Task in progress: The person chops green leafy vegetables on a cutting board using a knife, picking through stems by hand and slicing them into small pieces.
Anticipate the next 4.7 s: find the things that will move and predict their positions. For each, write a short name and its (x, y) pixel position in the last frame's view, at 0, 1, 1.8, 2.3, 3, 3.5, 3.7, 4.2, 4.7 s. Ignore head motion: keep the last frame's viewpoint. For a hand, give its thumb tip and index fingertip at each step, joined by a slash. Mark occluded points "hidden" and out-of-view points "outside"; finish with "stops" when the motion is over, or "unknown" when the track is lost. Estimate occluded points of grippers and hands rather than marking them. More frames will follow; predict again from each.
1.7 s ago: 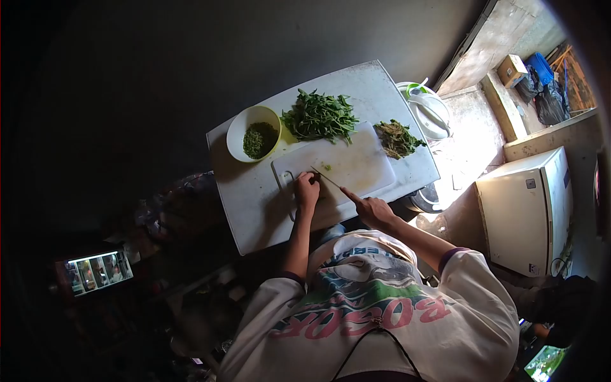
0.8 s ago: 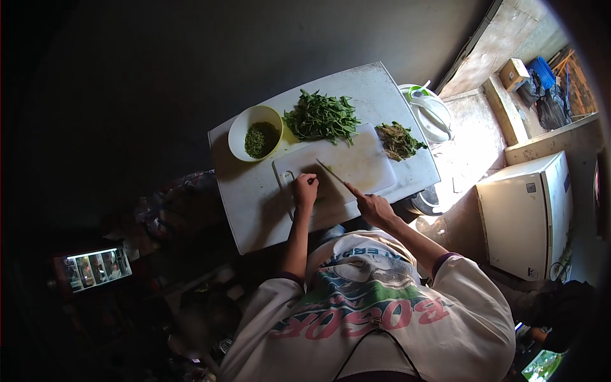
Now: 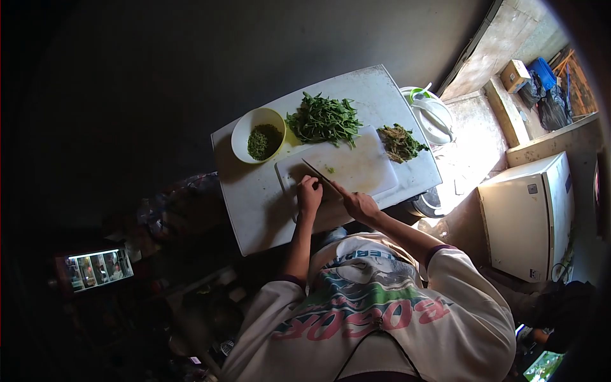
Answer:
right hand: (347, 200)/(335, 180) (354, 211)/(340, 189) (363, 207)/(349, 184) (349, 205)/(336, 184) (363, 209)/(347, 186) (347, 203)/(334, 182) (348, 202)/(334, 182) (364, 209)/(349, 185) (346, 200)/(334, 179)

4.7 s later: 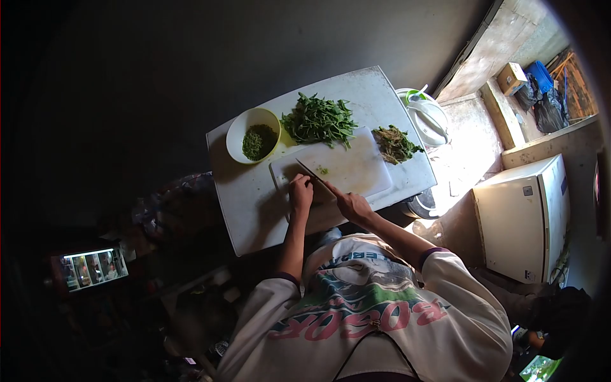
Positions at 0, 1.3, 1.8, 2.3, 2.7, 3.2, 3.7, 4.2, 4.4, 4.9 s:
right hand: (341, 201)/(329, 180) (339, 202)/(325, 180) (362, 209)/(348, 186) (349, 209)/(335, 187) (341, 201)/(327, 181) (361, 208)/(347, 185) (339, 199)/(325, 178) (360, 210)/(346, 187) (361, 208)/(344, 185) (338, 200)/(323, 180)

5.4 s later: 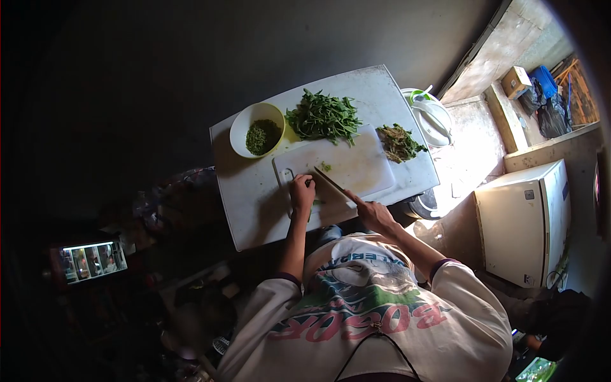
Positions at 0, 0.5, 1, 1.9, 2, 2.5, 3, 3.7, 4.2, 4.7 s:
right hand: (363, 211)/(348, 189) (359, 212)/(341, 191) (348, 205)/(333, 184) (341, 198)/(328, 176) (340, 195)/(327, 175) (359, 206)/(345, 184) (349, 208)/(334, 187) (362, 209)/(348, 188) (354, 212)/(339, 191) (352, 209)/(340, 188)

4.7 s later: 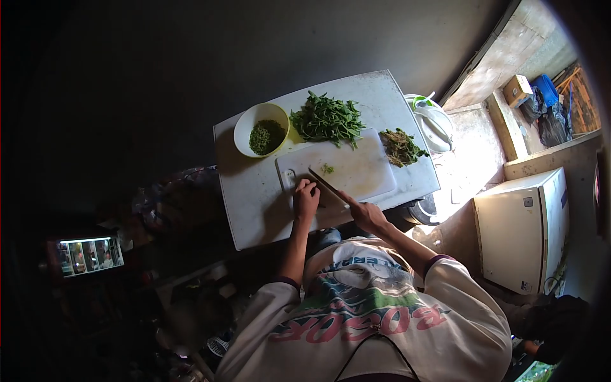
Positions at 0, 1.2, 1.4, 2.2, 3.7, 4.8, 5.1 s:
right hand: (354, 211)/(342, 190) (354, 211)/(342, 190) (361, 210)/(350, 188) (344, 204)/(329, 182) (357, 211)/(341, 189) (352, 207)/(336, 186) (365, 212)/(350, 190)

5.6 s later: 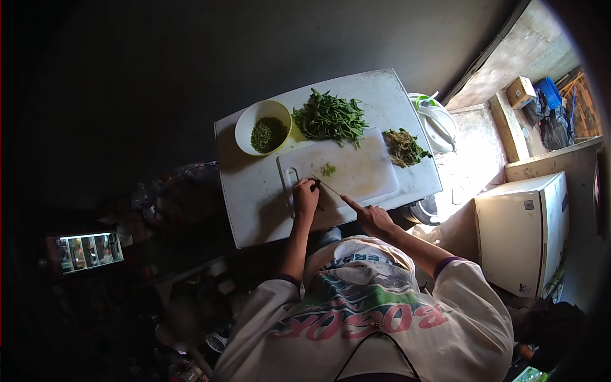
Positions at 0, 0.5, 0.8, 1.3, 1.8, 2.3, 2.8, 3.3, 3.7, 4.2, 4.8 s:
right hand: (361, 217)/(344, 195) (354, 211)/(340, 188) (365, 214)/(352, 190) (357, 214)/(342, 193) (359, 212)/(344, 191) (364, 215)/(351, 192) (346, 203)/(332, 182) (363, 216)/(353, 194) (362, 222)/(347, 196) (351, 208)/(335, 186) (364, 216)/(349, 194)

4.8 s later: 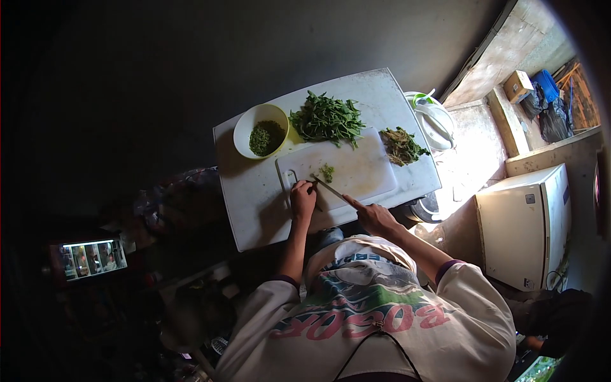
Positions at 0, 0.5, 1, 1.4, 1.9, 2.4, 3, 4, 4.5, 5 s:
right hand: (363, 215)/(347, 193) (345, 202)/(331, 183) (362, 213)/(349, 190) (356, 213)/(342, 191) (356, 212)/(343, 190) (363, 216)/(347, 193) (350, 207)/(336, 187) (345, 204)/(329, 184) (362, 214)/(349, 192) (358, 218)/(343, 193)

